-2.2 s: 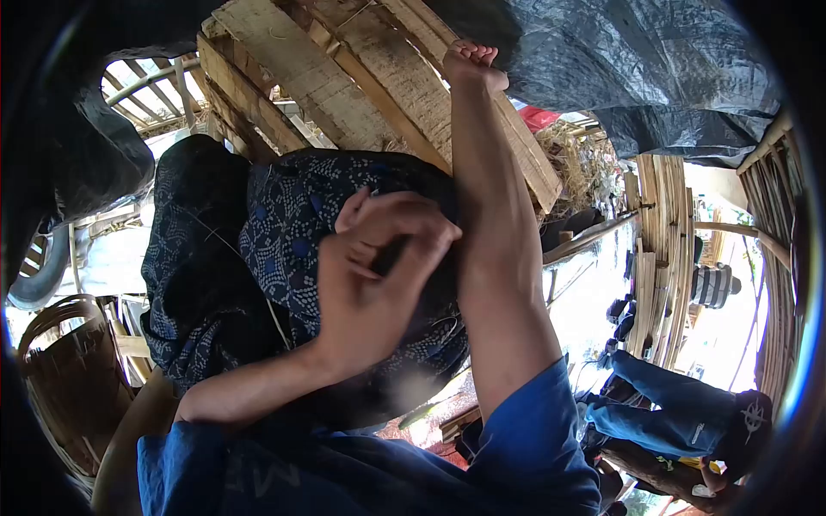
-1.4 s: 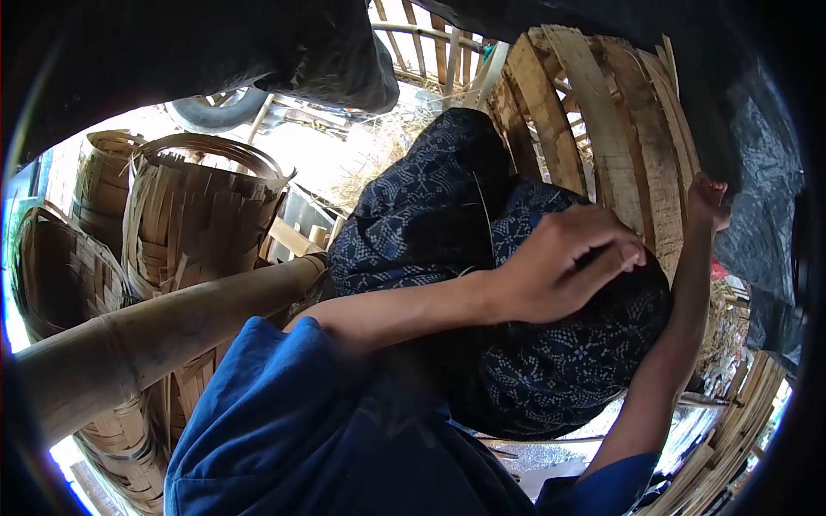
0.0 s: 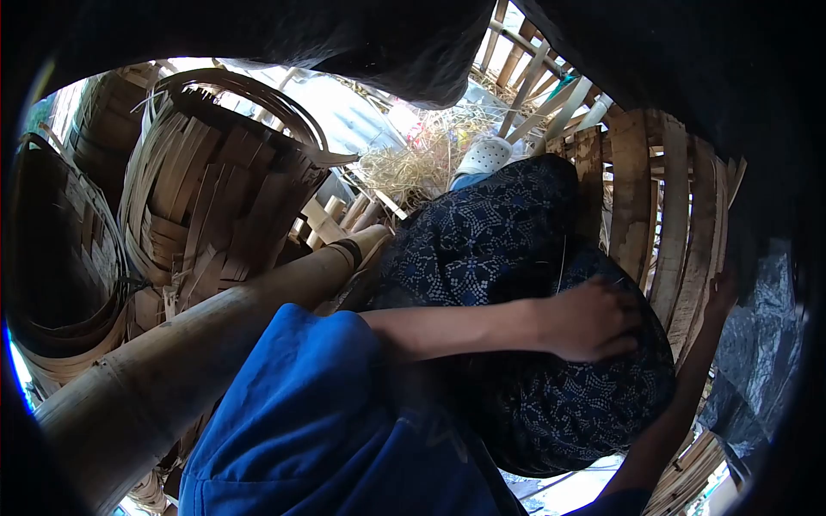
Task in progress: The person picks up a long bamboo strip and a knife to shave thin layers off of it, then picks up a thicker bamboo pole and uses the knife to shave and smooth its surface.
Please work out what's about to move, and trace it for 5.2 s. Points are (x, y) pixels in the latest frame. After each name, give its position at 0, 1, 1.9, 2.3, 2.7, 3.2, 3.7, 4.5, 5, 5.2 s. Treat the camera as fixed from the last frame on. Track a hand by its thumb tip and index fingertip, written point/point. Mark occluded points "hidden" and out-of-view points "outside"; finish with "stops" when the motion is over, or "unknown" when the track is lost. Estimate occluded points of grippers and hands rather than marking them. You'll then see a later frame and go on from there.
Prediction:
long flat bamboo strip: (388, 204) (388, 204) (400, 190) (378, 163) (440, 113) (672, 181) (743, 366) (725, 376) (728, 412) (719, 433)
left hand: (633, 346)/(636, 320) (403, 202)/(405, 206) (393, 183)/(395, 183) (372, 153)/(369, 153) (438, 110)/(434, 106) (690, 187)/(693, 181) (583, 186)/(599, 198) (645, 255)/(651, 240) (595, 305)/(611, 289) (611, 346)/(635, 339)
right hand: (730, 270)/(729, 261) (739, 282)/(740, 273) (739, 278)/(738, 270) (737, 271)/(737, 261) (723, 176)/(714, 177) (768, 229)/(752, 214) unknown

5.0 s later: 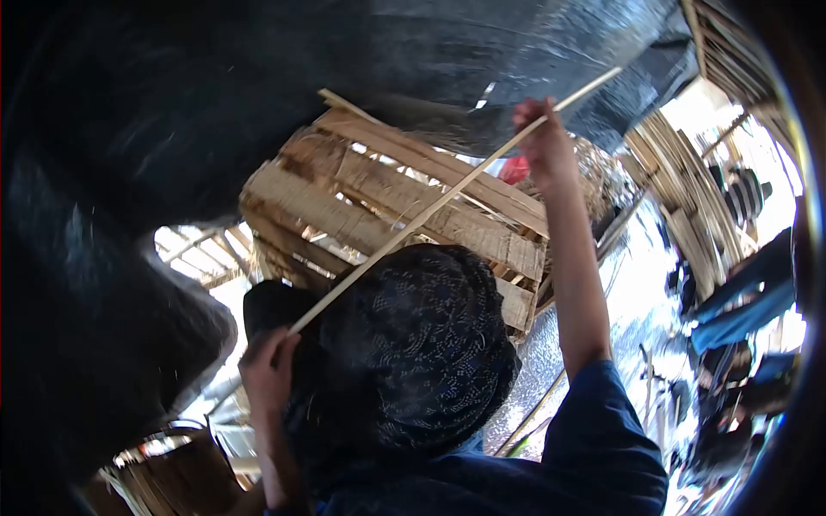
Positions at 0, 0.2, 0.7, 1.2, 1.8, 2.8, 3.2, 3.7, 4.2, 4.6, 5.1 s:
long flat bamboo strip: (419, 219) (443, 227) (497, 203) (502, 219) (424, 255) (427, 191) (494, 211) (626, 305) (624, 350) (525, 300) (357, 302)
left hand: (299, 342)/(290, 327) (330, 341)/(323, 324) (339, 353)/(338, 334) (343, 365)/(339, 369) (229, 349)/(252, 331) (89, 264)/(104, 234) (414, 130)/(405, 105) (592, 224)/(594, 235) (612, 280)/(601, 293) (535, 249)/(526, 259) (326, 359)/(333, 312)
right hand: (546, 101)/(530, 103) (542, 117)/(526, 112) (566, 119)/(561, 127) (614, 102)/(608, 97) (606, 134)/(605, 133) (612, 182)/(604, 175) (624, 309)/(616, 295) (694, 446)/(701, 424) (619, 331)/(618, 325) (505, 258)/(501, 243) (503, 244)/(506, 226)

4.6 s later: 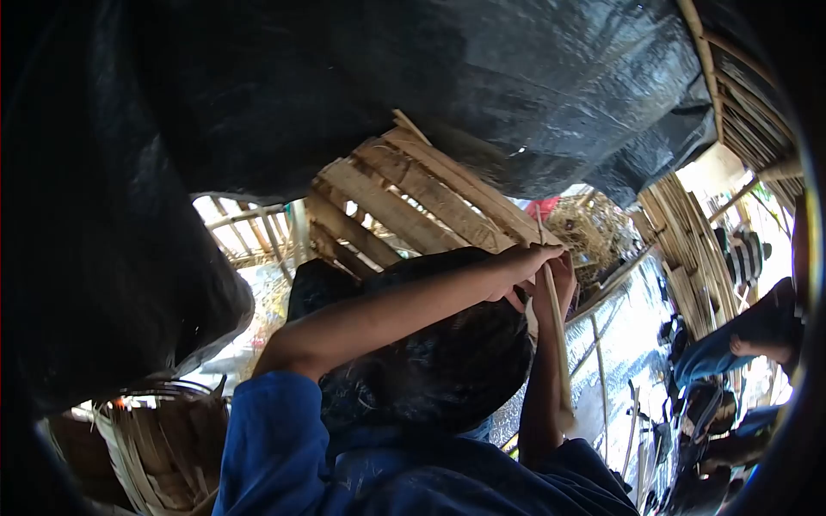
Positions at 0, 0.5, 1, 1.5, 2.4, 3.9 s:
long flat bamboo strip: (551, 290) (429, 273) (411, 250) (452, 227) (428, 252) (304, 150)
green-handled knife: (522, 447) (522, 447) (522, 447) (522, 447) (585, 332) (558, 302)
slatted wooden crate: (419, 213) (419, 213) (419, 213) (419, 213) (419, 213) (442, 237)
left hand: (563, 251)/(553, 263) (403, 311)/(404, 282) (276, 338)/(280, 325) (363, 276)/(368, 247) (382, 285)/(396, 265) (303, 249)/(312, 246)
right hand: (538, 261)/(536, 250) (532, 258)/(535, 245) (486, 228)/(482, 238) (586, 366)/(584, 367) (578, 352)/(573, 347) (552, 297)/(542, 306)

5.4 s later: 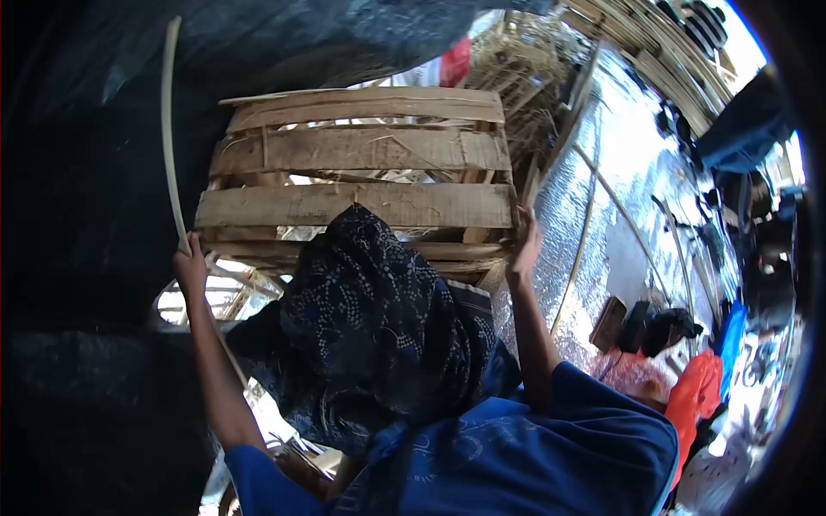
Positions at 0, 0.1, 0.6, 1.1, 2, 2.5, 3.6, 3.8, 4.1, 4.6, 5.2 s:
long flat bamboo strip: (179, 226) (203, 198) (159, 215) (222, 205) (166, 380) (101, 420) (227, 157) (258, 156) (244, 139) (256, 100) (237, 164)
green-handled knife: (516, 206) (519, 215) (516, 179) (468, 105) (459, 116) (517, 155) (596, 127) (552, 50) (484, 35) (533, 17) (339, 38)
slatted wooden crate: (361, 181) (364, 180) (361, 179) (389, 177) stops
left hand: (194, 233)/(192, 235) (211, 226)/(206, 225) (208, 250)/(202, 246) (255, 232)/(266, 239) (97, 392)/(98, 371) unknown
right hand: (534, 210)/(513, 208) (538, 215)/(513, 212) (538, 178)/(514, 179) (548, 145)/(544, 157) (446, 120)/(463, 115) (507, 160)/(501, 157) (619, 153)/(610, 137) (588, 83)/(580, 57) (538, 53)/(512, 39) (598, 42)/(593, 30) (391, 42)/(371, 37)

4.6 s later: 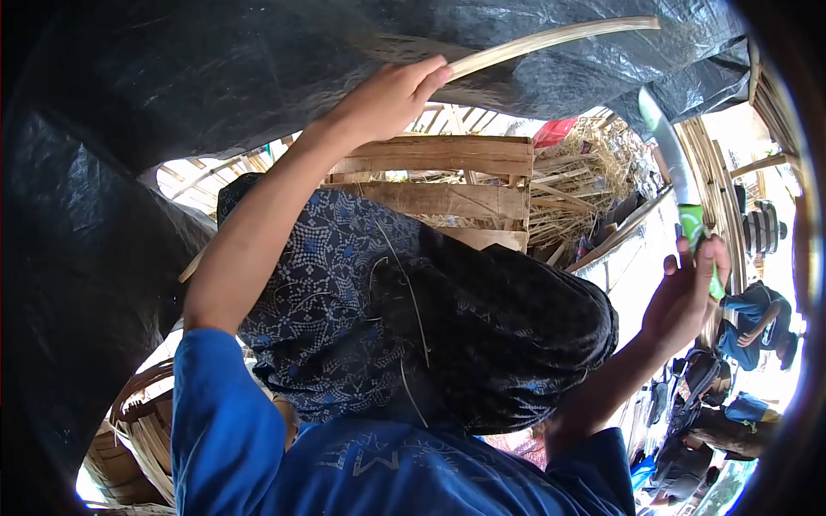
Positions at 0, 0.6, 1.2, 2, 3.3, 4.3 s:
long flat bamboo strip: (458, 68) (397, 104) (374, 98) (367, 149) (249, 367) (468, 250)
green-handled knife: (688, 200) (565, 91) (471, 55) hidden (592, 241) (527, 236)
left hand: (449, 77)/(439, 82) (378, 109)/(380, 118) (352, 111)/(335, 122) (535, 138)/(513, 135) (507, 281)/(486, 275) (461, 264)/(439, 271)
right hand: (710, 247)/(710, 234) (603, 135)/(587, 114) (486, 98)/(482, 81) (756, 137)/(749, 122) (568, 243)/(567, 230) (514, 247)/(515, 265)

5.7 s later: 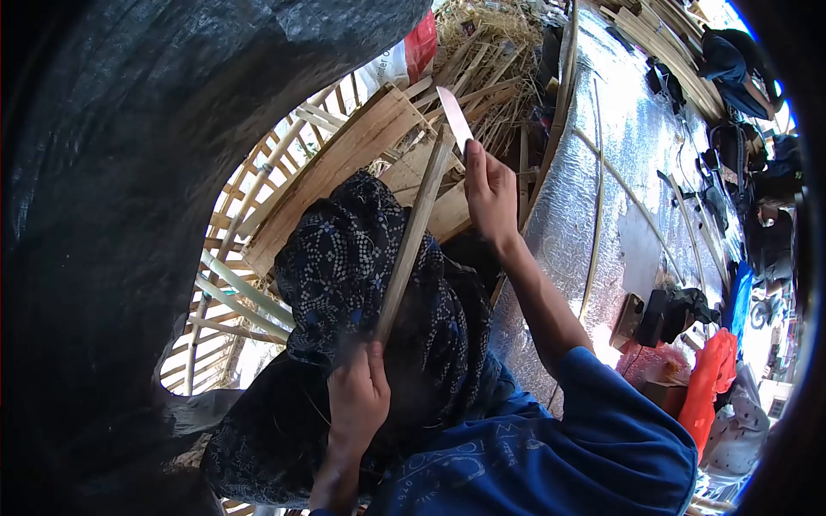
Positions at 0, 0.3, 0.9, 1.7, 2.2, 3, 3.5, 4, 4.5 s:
green-handled knife: (465, 138) (475, 165) (431, 238) (427, 248) (433, 230) (435, 241) (430, 208) (441, 145) (462, 199)
left hand: (377, 345)/(375, 362) (382, 343)/(378, 361) (377, 335)/(386, 363) (380, 339)/(384, 353) (379, 331)/(384, 347) (383, 340)/(388, 356) stops
right hand: (472, 147)/(462, 167) (481, 174)/(470, 200) (455, 238)/(463, 242) (423, 257)/(454, 248) (425, 240)/(454, 233) (442, 262)/(457, 258) (433, 230)/(445, 233) (449, 165)/(467, 170) (468, 219)/(478, 221)

